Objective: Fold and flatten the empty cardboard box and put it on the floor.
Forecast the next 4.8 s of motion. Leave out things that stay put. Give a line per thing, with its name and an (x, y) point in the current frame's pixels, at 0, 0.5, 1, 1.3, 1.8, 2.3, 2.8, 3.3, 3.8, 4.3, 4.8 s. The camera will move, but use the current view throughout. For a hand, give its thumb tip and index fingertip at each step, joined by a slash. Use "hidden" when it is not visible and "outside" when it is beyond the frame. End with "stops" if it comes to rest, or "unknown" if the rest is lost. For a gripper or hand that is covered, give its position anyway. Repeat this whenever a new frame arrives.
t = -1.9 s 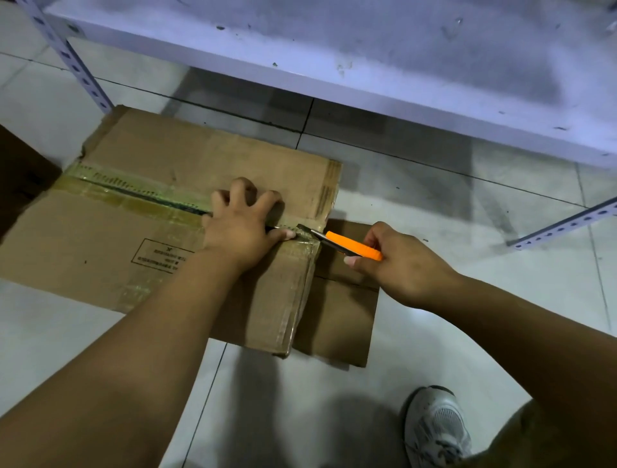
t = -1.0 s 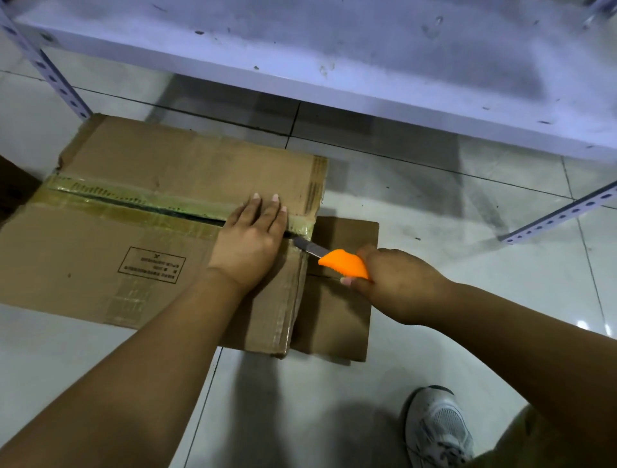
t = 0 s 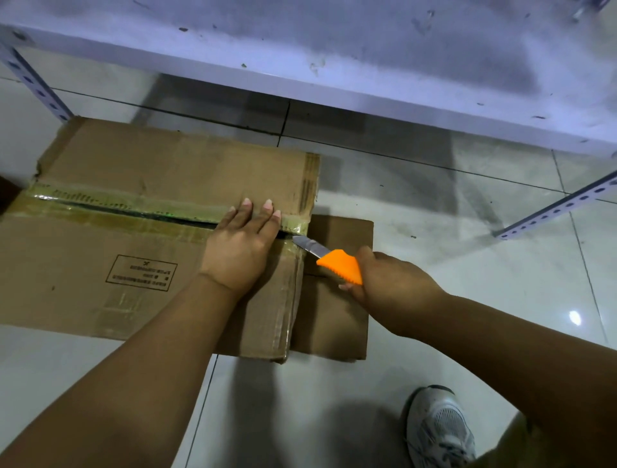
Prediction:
brown cardboard box with taped seam and open flaps: (172, 234) (172, 232) (172, 231) (171, 231) (175, 226) (183, 220) (183, 220) (182, 220) (180, 220) (182, 225) (181, 226)
orange utility knife: (344, 267) (343, 259) (359, 262) (360, 256) (352, 264) (344, 256) (345, 248) (343, 245) (340, 236) (342, 220) (368, 231)
left hand: (265, 233)/(270, 216) (264, 234)/(269, 216) (269, 236)/(279, 196) (261, 242)/(272, 212) (278, 223)/(287, 182) (268, 207)/(282, 172) (271, 211)/(277, 182) (266, 207)/(275, 179) (268, 210)/(274, 183) (266, 215)/(272, 195) (267, 204)/(279, 186)
right hand: (334, 278)/(351, 260) (335, 272)/(352, 254) (363, 275)/(366, 253) (360, 263)/(363, 244) (342, 275)/(351, 256) (333, 265)/(340, 242) (333, 257)/(342, 235) (334, 252)/(345, 230) (332, 244)/(341, 223) (330, 227)/(343, 212) (359, 233)/(373, 224)

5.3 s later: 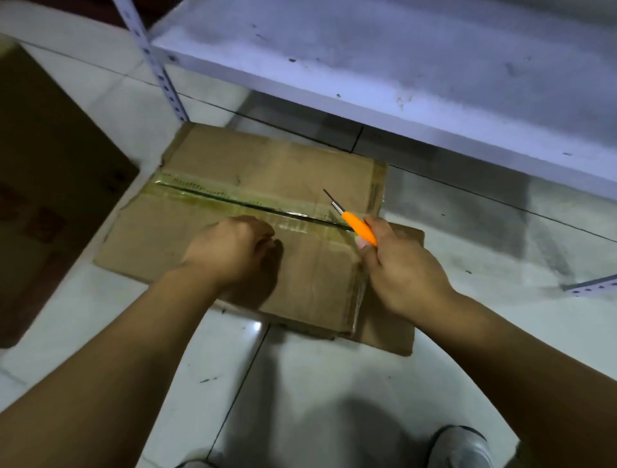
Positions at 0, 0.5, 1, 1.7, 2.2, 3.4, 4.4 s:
brown cardboard box with taped seam and open flaps: (255, 230) (255, 226) (276, 213) (340, 223) (344, 229) (283, 222) (340, 229)
orange utility knife: (362, 230) (256, 258) (274, 266) (344, 252) (358, 268) (312, 267) (396, 241)
left hand: (275, 237)/(273, 234) (157, 253)/(159, 239) (155, 255)/(140, 230) (280, 274)/(267, 269) (283, 216)/(274, 184) (259, 285)/(243, 221) (348, 307)/(342, 230)
right hand: (356, 229)/(359, 208) (237, 284)/(258, 244) (287, 280)/(281, 248) (355, 262)/(360, 239) (347, 279)/(367, 272) (309, 285)/(319, 249) (374, 243)/(380, 202)

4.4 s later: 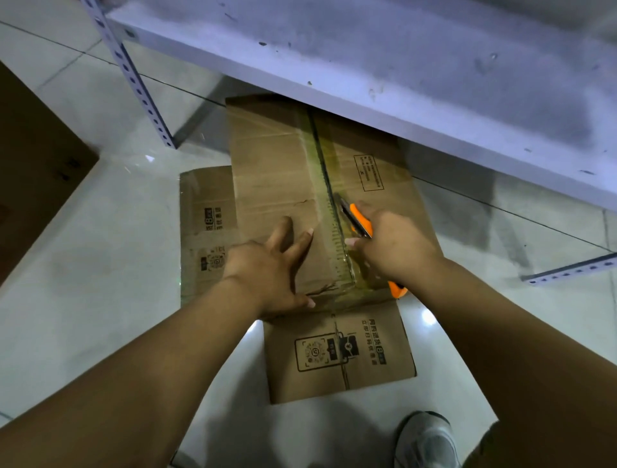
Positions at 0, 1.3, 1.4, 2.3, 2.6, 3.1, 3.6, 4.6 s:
brown cardboard box with taped seam and open flaps: (313, 222) (294, 210) (292, 212) (317, 257) (323, 257) (321, 254) (313, 256) (316, 251)
orange utility knife: (368, 234) (368, 273) (371, 290) (434, 356) (435, 325) (422, 319) (433, 320) (408, 364)
left hand: (320, 300)/(316, 222) (321, 302)/(317, 226) (319, 304)/(315, 229) (358, 342)/(350, 268) (364, 347)/(371, 270) (361, 346)/(376, 274) (369, 335)/(375, 286) (380, 286)/(371, 283)
right hand: (346, 235)/(354, 195) (358, 286)/(363, 242) (361, 302)/(367, 258) (415, 358)/(420, 309) (416, 329)/(429, 299) (403, 324)/(416, 293) (411, 322)/(425, 286) (398, 346)/(394, 322)

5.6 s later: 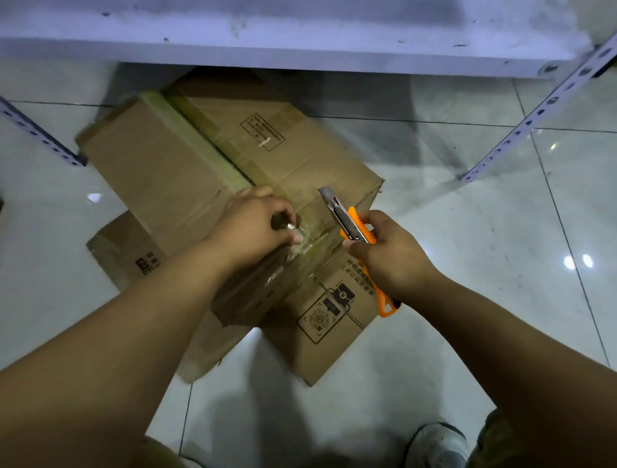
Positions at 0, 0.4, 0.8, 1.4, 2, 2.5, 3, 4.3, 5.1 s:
brown cardboard box with taped seam and open flaps: (231, 207) (243, 219) (242, 223) (241, 218) (242, 214) (246, 212) stops
orange utility knife: (360, 243) (368, 242) (367, 244) (373, 239) (392, 257) (391, 287) (378, 289) (378, 284) (382, 284)
left hand: (306, 234)/(296, 221) (322, 264)/(314, 246) (308, 249)/(303, 215) (313, 236)/(303, 200) (308, 221)/(320, 202) (308, 228)/(338, 197) (312, 229)/(330, 203) (312, 228)/(330, 205) (316, 232)/(333, 205)
right hand: (345, 235)/(350, 221) (353, 242)/(359, 215) (349, 246)/(357, 215) (355, 240)/(366, 212) (372, 253)/(377, 246) (375, 300)/(379, 267) (355, 301)/(368, 271) (365, 301)/(373, 269) (367, 300)/(377, 267)

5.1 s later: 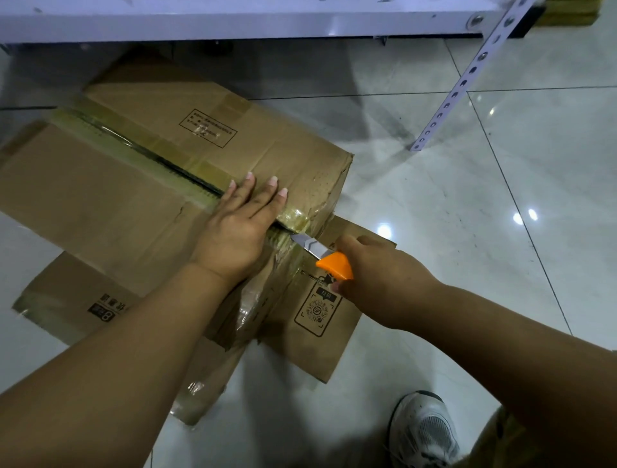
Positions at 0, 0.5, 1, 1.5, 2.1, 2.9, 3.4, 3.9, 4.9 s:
brown cardboard box with taped seam and open flaps: (181, 207) (180, 210) (182, 212) (187, 214) (199, 228) stops
orange utility knife: (336, 265) (332, 257) (342, 256) (334, 250) (284, 240) (244, 185) (209, 101) outside hidden
left hand: (259, 220)/(275, 189) (259, 220)/(276, 194) (262, 215)/(275, 188) (235, 209)/(246, 192) (170, 222)/(174, 204) (169, 186)/(170, 175) (94, 110)/(105, 107) outside unknown
right hand: (323, 285)/(330, 248) (318, 272)/(329, 242) (336, 267)/(339, 237) (327, 250)/(323, 257) (265, 212)/(256, 213) (231, 189)/(208, 142) (184, 95)/(180, 69) outside unknown

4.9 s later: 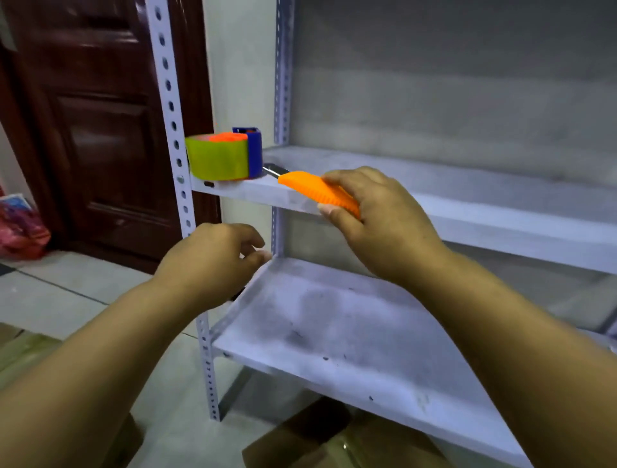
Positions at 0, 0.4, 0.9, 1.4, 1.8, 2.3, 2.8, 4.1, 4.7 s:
brown cardboard box with taped seam and open flaps: (342, 442) (342, 442) (342, 442) (342, 442) (342, 442) (342, 442) outside outside outside
orange utility knife: (321, 191) (298, 178) (303, 175) (324, 183) hidden hidden hidden hidden hidden
left hand: (271, 248)/(265, 244) (264, 225)/(258, 222) (280, 232)/(273, 227) (338, 318)/(328, 307) (393, 451)/(386, 446) outside outside outside outside
right hand: (321, 200)/(319, 170) (308, 180)/(306, 175) (314, 167)/(324, 152) (368, 259)/(374, 255) (425, 436)/(426, 436) outside outside outside outside

